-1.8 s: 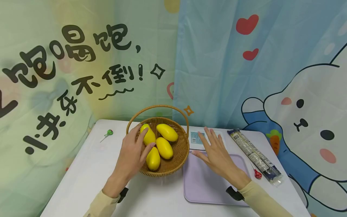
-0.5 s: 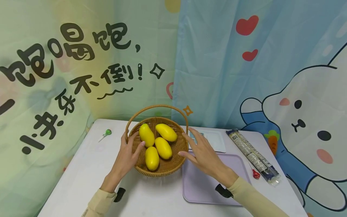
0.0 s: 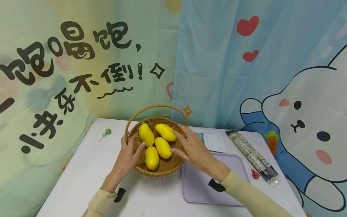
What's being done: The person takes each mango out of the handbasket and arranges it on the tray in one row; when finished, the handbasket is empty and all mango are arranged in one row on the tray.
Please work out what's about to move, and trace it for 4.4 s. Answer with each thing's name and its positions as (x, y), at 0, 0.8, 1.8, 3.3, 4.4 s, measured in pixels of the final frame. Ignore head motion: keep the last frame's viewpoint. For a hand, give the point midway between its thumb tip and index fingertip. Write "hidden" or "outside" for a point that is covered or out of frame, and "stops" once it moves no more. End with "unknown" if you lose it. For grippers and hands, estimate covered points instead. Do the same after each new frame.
yellow mango: (163, 148) (163, 148) (162, 149) (161, 150) (175, 145)
right hand: (177, 139) (166, 133) (163, 147) (164, 152) (178, 146)

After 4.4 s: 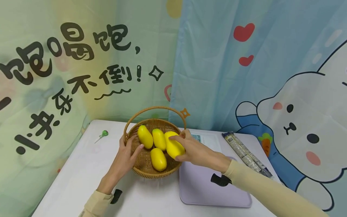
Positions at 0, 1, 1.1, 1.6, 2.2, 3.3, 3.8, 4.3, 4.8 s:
yellow mango: (174, 145) (197, 157) (196, 160) (193, 169) stops
right hand: (176, 147) (199, 158) (197, 161) (196, 169) (195, 169) (192, 136) (167, 138) (158, 142) (157, 153)

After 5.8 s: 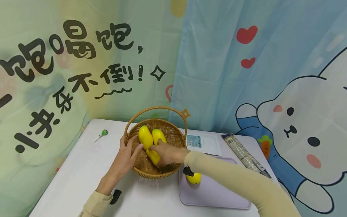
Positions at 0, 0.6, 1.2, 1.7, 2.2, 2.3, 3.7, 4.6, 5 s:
yellow mango: (156, 157) (167, 146) (201, 145) (210, 154) (209, 168) (208, 168) (208, 175) stops
right hand: (158, 156) (168, 146) (202, 143) (211, 151) (209, 164) (208, 164) (213, 155) (175, 139) (164, 133)

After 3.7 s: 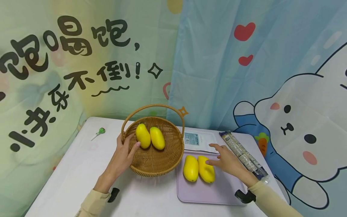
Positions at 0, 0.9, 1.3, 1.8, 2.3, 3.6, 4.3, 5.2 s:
yellow mango: (157, 138) (157, 138) (157, 138) (157, 139) (156, 139) (155, 139) (157, 138) (198, 140)
right hand: (210, 152) (173, 137) (161, 131) (157, 132) (158, 136) (156, 134) (158, 134) (199, 137)

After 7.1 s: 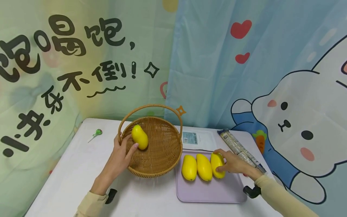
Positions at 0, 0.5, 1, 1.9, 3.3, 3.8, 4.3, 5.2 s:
right hand: (217, 160) (217, 161) (218, 160) (220, 155) (167, 135) (151, 134) (144, 137) (141, 141)

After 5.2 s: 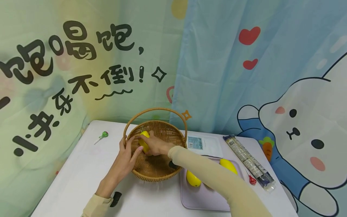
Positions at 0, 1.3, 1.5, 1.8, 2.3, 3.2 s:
yellow mango: (145, 142) (170, 148) (182, 150) (206, 152) (244, 154) (245, 167)
right hand: (146, 145) (171, 148) (183, 151) (206, 153) (240, 153) (242, 165)

